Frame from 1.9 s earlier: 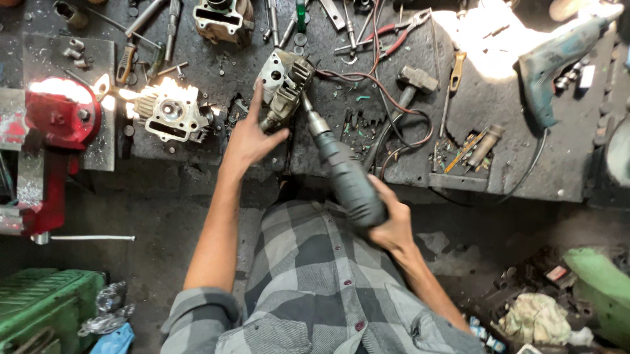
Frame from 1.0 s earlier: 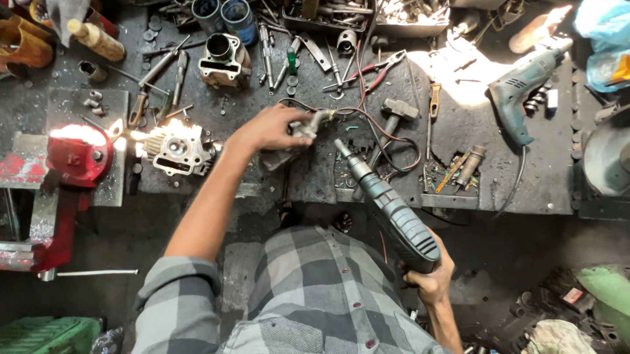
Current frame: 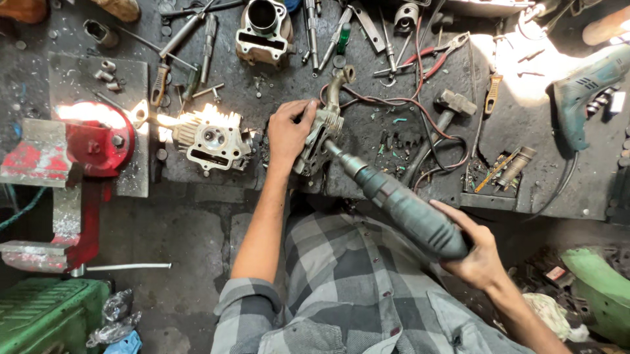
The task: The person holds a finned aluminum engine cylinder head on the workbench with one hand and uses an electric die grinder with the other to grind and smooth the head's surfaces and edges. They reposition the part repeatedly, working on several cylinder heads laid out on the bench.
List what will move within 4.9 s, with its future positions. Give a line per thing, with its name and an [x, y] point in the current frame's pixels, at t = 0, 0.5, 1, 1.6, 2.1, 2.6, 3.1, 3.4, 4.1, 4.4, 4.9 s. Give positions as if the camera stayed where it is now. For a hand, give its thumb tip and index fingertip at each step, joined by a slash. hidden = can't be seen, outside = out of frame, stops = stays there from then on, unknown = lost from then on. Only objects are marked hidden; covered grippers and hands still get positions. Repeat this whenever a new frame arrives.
finned cylinder head with intake pipe: [317, 139] [316, 137] [317, 139] [328, 137] [333, 146] stops
dark gray drill-style grinder with red cord: [402, 205] [408, 195] [401, 200] [413, 205] [425, 208] [427, 205] [424, 207] [421, 209] [412, 231] [406, 225] [412, 215]
left hand: [313, 104]/[314, 101] [313, 104]/[311, 102] [319, 105]/[316, 103] [346, 108]/[339, 106] [450, 248]/[449, 195] [460, 237]/[431, 199] [446, 244]/[432, 203] [442, 246]/[432, 205] [424, 277]/[431, 234] [420, 268]/[423, 227] [432, 253]/[429, 210]
right hand: [440, 258]/[436, 204] [456, 253]/[430, 183] [440, 253]/[426, 190] [444, 264]/[436, 212] [446, 259]/[434, 241] [452, 260]/[438, 235] [439, 262]/[432, 247] [434, 262]/[430, 247] [417, 268]/[434, 231] [419, 264]/[425, 226] [428, 264]/[423, 220]

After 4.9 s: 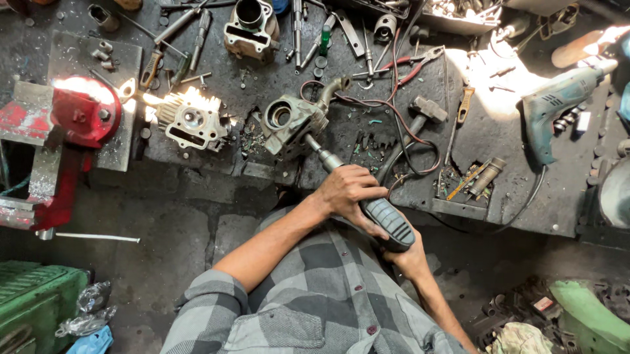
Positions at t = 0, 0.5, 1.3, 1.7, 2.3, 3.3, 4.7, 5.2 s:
finned cylinder head with intake pipe: [292, 124] [292, 124] [295, 130] [301, 129] [308, 127] stops
dark gray drill-style grinder with red cord: [369, 202] [367, 198] [374, 200] [383, 197] [387, 197] [385, 202] [380, 207] [376, 211]
left hand: [381, 235]/[380, 193] [379, 231]/[377, 190] [298, 115]/[305, 105] [317, 115]/[321, 111] stops
right hand: [385, 254]/[384, 212] [381, 253]/[381, 225] [395, 254]/[390, 243] [402, 256]/[394, 241] [410, 252]/[403, 239] [403, 260]/[397, 248] [396, 264]/[391, 252] [388, 265]/[387, 253]

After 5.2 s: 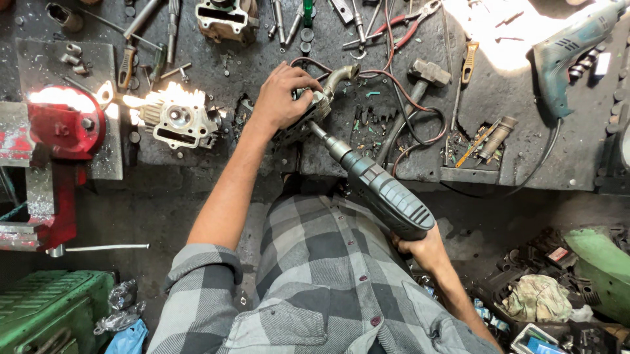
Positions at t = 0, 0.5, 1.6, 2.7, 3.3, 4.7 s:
dark gray drill-style grinder with red cord: [382, 191] [380, 193] [366, 200] [367, 195] [365, 198] [369, 199]
left hand: [309, 92]/[318, 90] [307, 92]/[317, 92] [308, 94]/[318, 93] [379, 239]/[376, 191] [375, 242]/[374, 196] [379, 245]/[378, 197]
right hand: [400, 245]/[397, 233] [401, 246]/[397, 235] [380, 244]/[387, 205] [384, 240]/[394, 204] [378, 237]/[388, 204] [385, 240]/[389, 207]

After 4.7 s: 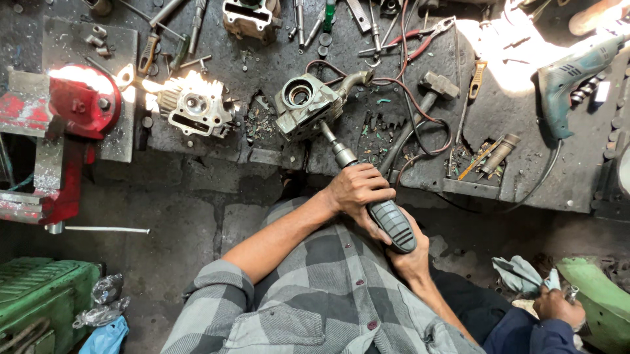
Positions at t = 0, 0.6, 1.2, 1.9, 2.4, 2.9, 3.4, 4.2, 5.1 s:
finned cylinder head with intake pipe: [307, 104] [307, 104] [307, 104] [307, 104] [307, 104] [317, 101] [314, 101] [305, 112] [319, 109]
dark gray drill-style grinder with red cord: [377, 198] [379, 198] [382, 196] [386, 193] [379, 190] [416, 213] [440, 217] [400, 87] [370, 187]
left hand: [385, 241]/[388, 194] [391, 239]/[391, 194] [399, 234]/[396, 190] [401, 236]/[401, 188] [389, 230]/[390, 179] [388, 97]/[374, 79] [326, 71]/[324, 52] [270, 87]/[290, 79] [308, 90]/[318, 82]
right hand: [388, 241]/[395, 208] [394, 244]/[397, 205] [396, 245]/[401, 204] [399, 238]/[405, 199] [391, 234]/[400, 193] [426, 269]/[435, 234] [452, 279]/[445, 257] [461, 124]/[443, 82] [407, 241]/[380, 165]

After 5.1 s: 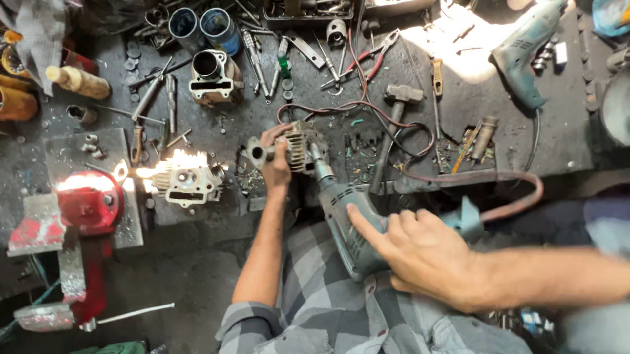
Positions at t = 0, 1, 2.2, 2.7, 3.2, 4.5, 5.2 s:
finned cylinder head with intake pipe: [297, 149] [274, 151] [273, 153] [272, 153] [270, 151] stops
dark gray drill-style grinder with red cord: [351, 221] [396, 214] [370, 229] [374, 211] [367, 206] [319, 247] [368, 191]
left hand: [279, 141]/[287, 130] [279, 111]/[265, 119] [262, 113]/[252, 124] [267, 114]/[251, 124] [257, 111]/[243, 124] [253, 108]/[239, 120] [253, 106]/[248, 121]
right hand: [400, 263]/[355, 199] [442, 260]/[421, 221] [404, 265]/[394, 215] [409, 250]/[395, 212] [390, 246]/[382, 228] [353, 289]/[337, 228] [398, 237]/[385, 216]

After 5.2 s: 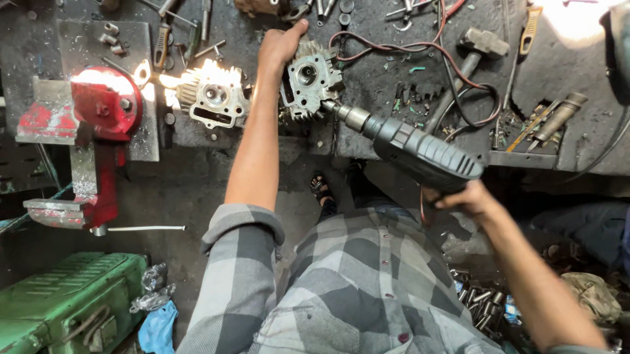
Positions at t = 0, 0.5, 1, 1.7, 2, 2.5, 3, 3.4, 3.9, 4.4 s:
finned cylinder head with intake pipe: [310, 80] [310, 81] [308, 80] [307, 82] [308, 81] [318, 91] [365, 74] [367, 91] [297, 162] [339, 188]
dark gray drill-style grinder with red cord: [415, 150] [372, 189] [394, 170] [428, 136] [401, 161] [449, 206] [522, 230] [501, 209] [555, 130] [522, 60]
left hand: [307, 19]/[294, 41] [311, 18]/[295, 39] [308, 20]/[289, 41] [306, 18]/[293, 43] [305, 21]/[293, 41] [310, 13]/[309, 23] [342, 23]/[334, 8] [376, 74]/[371, 58] [254, 154]/[267, 140] [305, 169]/[327, 158]
right hand: [438, 207]/[428, 182] [385, 226]/[403, 181] [452, 219]/[425, 137] [469, 191]/[441, 155] [422, 216]/[411, 194] [459, 273]/[447, 232] [502, 297]/[508, 251] [492, 280]/[490, 243] [532, 179]/[589, 150] [514, 124]/[547, 72]

